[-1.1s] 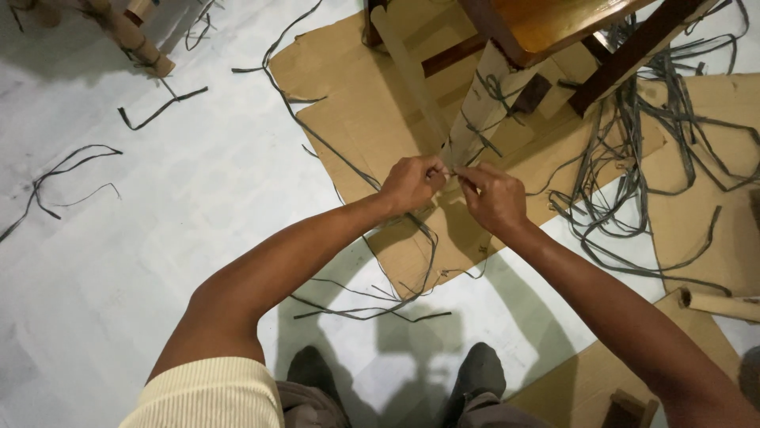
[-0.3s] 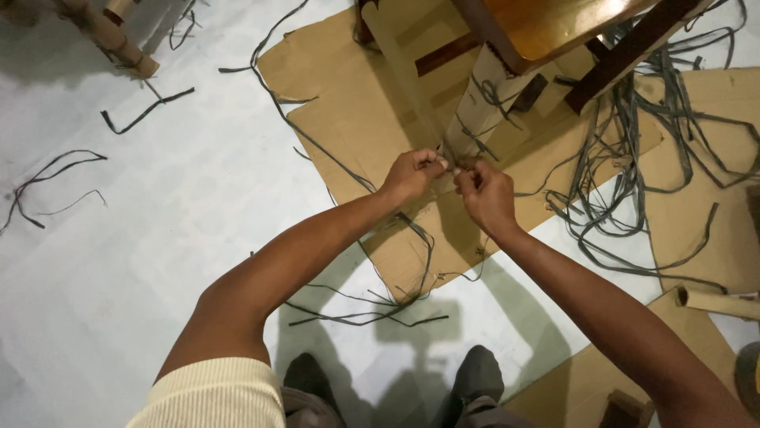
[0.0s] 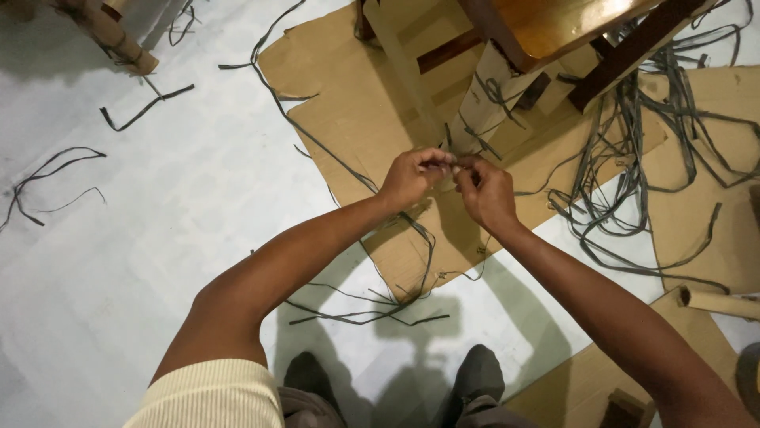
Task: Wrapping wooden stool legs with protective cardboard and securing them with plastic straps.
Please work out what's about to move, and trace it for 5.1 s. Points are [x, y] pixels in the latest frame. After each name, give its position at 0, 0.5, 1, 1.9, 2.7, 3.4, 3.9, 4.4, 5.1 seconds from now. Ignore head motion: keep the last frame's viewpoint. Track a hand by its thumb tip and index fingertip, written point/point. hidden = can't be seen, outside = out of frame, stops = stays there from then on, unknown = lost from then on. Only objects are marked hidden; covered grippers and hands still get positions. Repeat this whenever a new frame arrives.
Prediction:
left hand: [444, 169]/[451, 159] [437, 164]/[431, 161] [427, 149]/[423, 149] [435, 175]/[433, 175] [440, 171]/[446, 172] [450, 163]/[455, 158] [450, 164]/[457, 153] [448, 165]/[454, 153] [446, 164]/[452, 159]
right hand: [459, 170]/[457, 165] [462, 177]/[459, 167] [477, 168]/[480, 171] [485, 160]/[491, 173] [462, 171]/[459, 173] [466, 171]/[466, 170] [468, 168]/[475, 165] [458, 167]/[458, 167] [459, 169]/[455, 168]

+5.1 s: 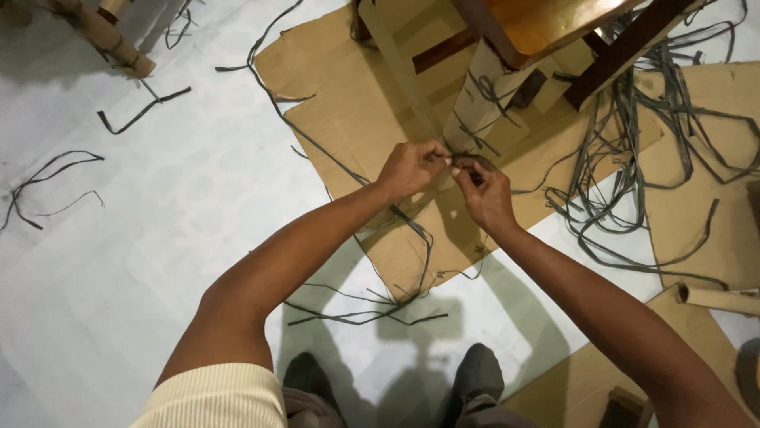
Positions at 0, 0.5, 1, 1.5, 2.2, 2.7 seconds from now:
left hand: [443, 164]/[449, 159] [441, 159]/[444, 155] [440, 150]/[442, 145] [442, 157]/[445, 150] [452, 204]/[457, 199] [447, 235]/[447, 235]
right hand: [456, 169]/[452, 168] [460, 173]/[461, 176] [458, 188]/[463, 191] [455, 193]/[454, 190] [503, 231]/[500, 226] [547, 225]/[544, 221]

